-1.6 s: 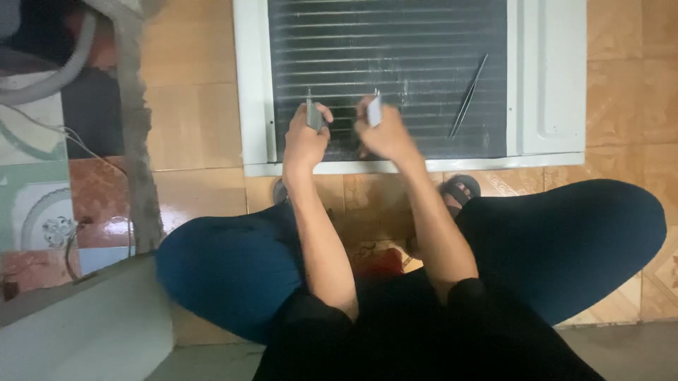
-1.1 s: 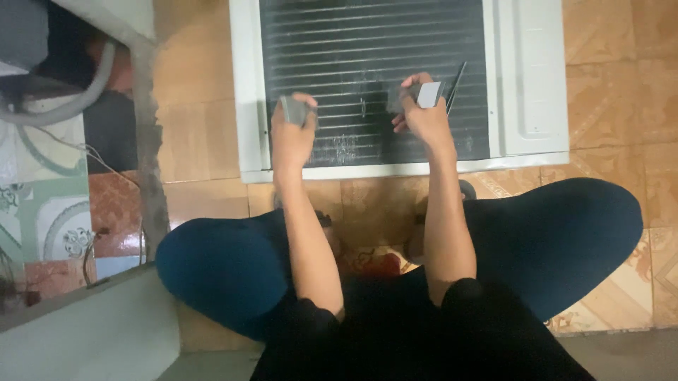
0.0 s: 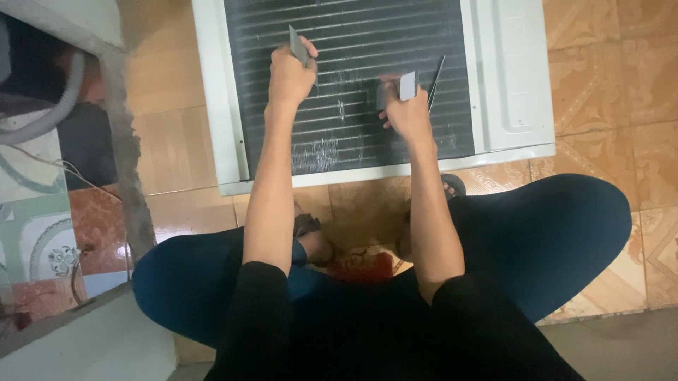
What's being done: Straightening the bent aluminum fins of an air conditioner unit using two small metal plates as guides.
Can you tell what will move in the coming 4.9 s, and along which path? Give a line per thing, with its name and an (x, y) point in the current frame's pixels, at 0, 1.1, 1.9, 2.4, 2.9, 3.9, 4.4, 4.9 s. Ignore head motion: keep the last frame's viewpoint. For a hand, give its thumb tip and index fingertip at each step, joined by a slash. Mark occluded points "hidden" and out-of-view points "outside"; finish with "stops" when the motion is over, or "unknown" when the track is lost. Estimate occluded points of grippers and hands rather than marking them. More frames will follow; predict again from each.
gray-green metal plate: (299, 48) (308, 51) (301, 72) (299, 61) (292, 48) (297, 60) (301, 64) (342, 80)
light silver metal plate: (405, 88) (402, 88) (402, 92) (404, 91) (405, 94) (453, 40) (484, 6) (416, 54)
left hand: (306, 67)/(314, 59) (308, 68)/(317, 57) (308, 89)/(315, 75) (306, 80)/(313, 71) (301, 65)/(307, 52) (307, 79)/(313, 65) (309, 90)/(317, 77) (349, 94)/(352, 86)

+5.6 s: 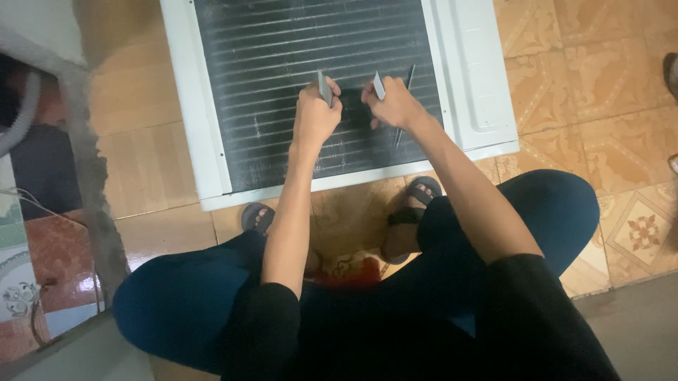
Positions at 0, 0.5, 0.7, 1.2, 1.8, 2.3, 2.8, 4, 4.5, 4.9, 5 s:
light silver metal plate: (378, 87) (387, 100) (387, 110) (393, 111) (396, 104) (397, 121) (400, 134) (394, 135) (398, 126) (389, 131) (388, 133)
right hand: (370, 95)/(365, 103) (377, 109)/(369, 114) (377, 118)/(369, 120) (385, 122)/(372, 120) (393, 116)/(378, 116) (393, 137)/(380, 137) (393, 144)/(380, 143) (392, 149)/(378, 148) (392, 136)/(375, 134) (387, 144)/(372, 143) (386, 146)/(372, 144)

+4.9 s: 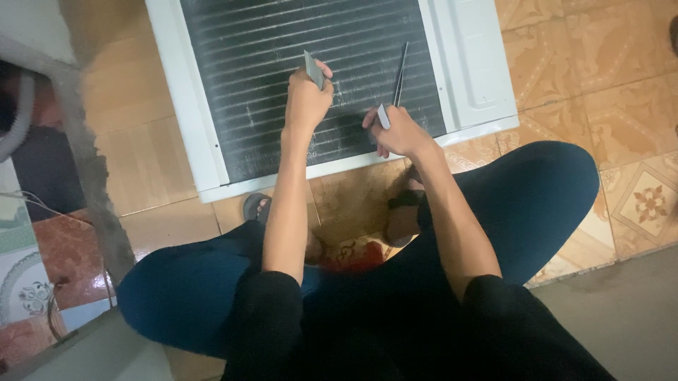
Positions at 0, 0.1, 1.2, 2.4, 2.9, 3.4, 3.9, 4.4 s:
light silver metal plate: (382, 117) (382, 120) (377, 123) (366, 124) (374, 118) (355, 124) stops
right hand: (381, 132)/(365, 131) (380, 134)/(366, 132) (374, 138)/(363, 138) (359, 136)/(353, 136) (362, 129)/(350, 128) (347, 136)/(338, 136) stops

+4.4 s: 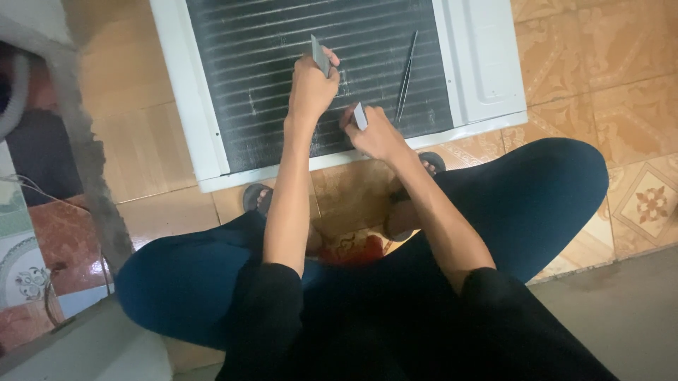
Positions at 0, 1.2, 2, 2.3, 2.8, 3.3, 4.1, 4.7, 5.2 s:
light silver metal plate: (360, 116) (359, 117) (352, 125) (350, 126) (356, 117) (350, 122) (347, 127) (347, 123) (341, 128)
right hand: (353, 130)/(344, 129) (351, 130)/(343, 129) (350, 135)/(343, 134) (350, 135)/(340, 134) (350, 127)/(336, 125) (346, 134)/(337, 134) (345, 138)/(344, 139) (343, 136)/(334, 131) (338, 140)/(328, 139)

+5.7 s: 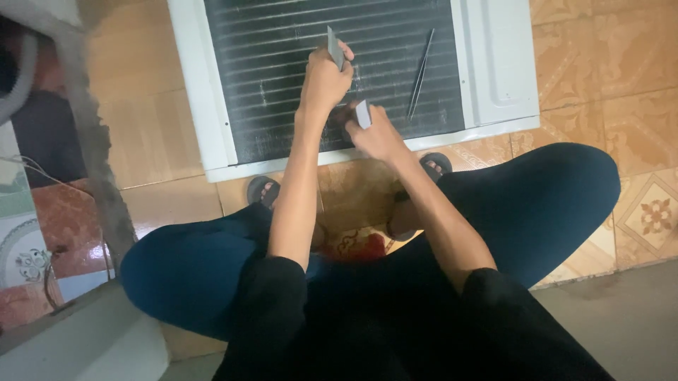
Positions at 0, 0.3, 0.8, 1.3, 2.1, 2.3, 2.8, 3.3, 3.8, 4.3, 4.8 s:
gray-green metal plate: (335, 49) (336, 48) (326, 50) (296, 61) (287, 135) (284, 130) (286, 130) (292, 117) (295, 126) (295, 128) (268, 128)
light silver metal plate: (362, 114) (352, 121) (355, 121) (355, 115) (339, 110) (338, 108) (345, 107) (323, 114) (346, 109) (337, 118) (337, 126)
left hand: (344, 68)/(350, 60) (344, 67)/(350, 60) (337, 64)/(341, 57) (314, 73)/(317, 64) (305, 130)/(306, 123) (302, 130)/(305, 123) (302, 131)/(308, 124) (306, 123)/(303, 115) (305, 125)/(309, 120) (306, 123)/(309, 122) (284, 112)/(286, 119)
right hand: (353, 126)/(341, 122) (348, 134)/(341, 131) (349, 133)/(338, 128) (344, 128)/(335, 125) (332, 117)/(327, 122) (331, 119)/(323, 118) (330, 107)/(329, 120) (321, 106)/(320, 119) (336, 106)/(328, 118) (329, 110)/(324, 120) (330, 114)/(324, 122)

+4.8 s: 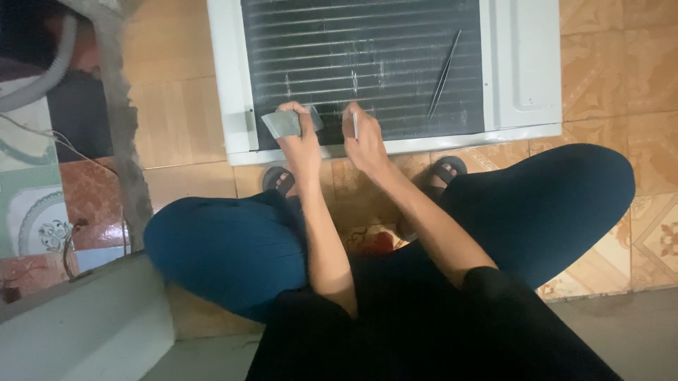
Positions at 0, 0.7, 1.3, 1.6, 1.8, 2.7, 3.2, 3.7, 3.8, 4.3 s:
gray-green metal plate: (288, 123) (296, 122) (297, 124) (298, 125) (299, 124) (298, 124) (297, 123) (301, 123) (300, 121) (267, 86)
light silver metal plate: (355, 125) (384, 108) (373, 101) (374, 99) (373, 100) (374, 100) (355, 103) (360, 92) (354, 110) (360, 105)
left hand: (305, 108)/(307, 115) (312, 114)/(315, 116) (312, 116)/(316, 117) (313, 116)/(317, 119) (312, 117)/(317, 119) (313, 116)/(318, 117) (314, 117)/(318, 116) (317, 120)/(320, 117) (317, 118)/(319, 115) (286, 83)/(284, 75)
right hand: (349, 113)/(342, 120) (372, 95)/(363, 108) (359, 97)/(354, 109) (362, 96)/(354, 107) (361, 95)/(354, 106) (362, 95)/(356, 108) (350, 97)/(344, 108) (352, 92)/(343, 105) (349, 100)/(341, 111) (352, 104)/(345, 114)

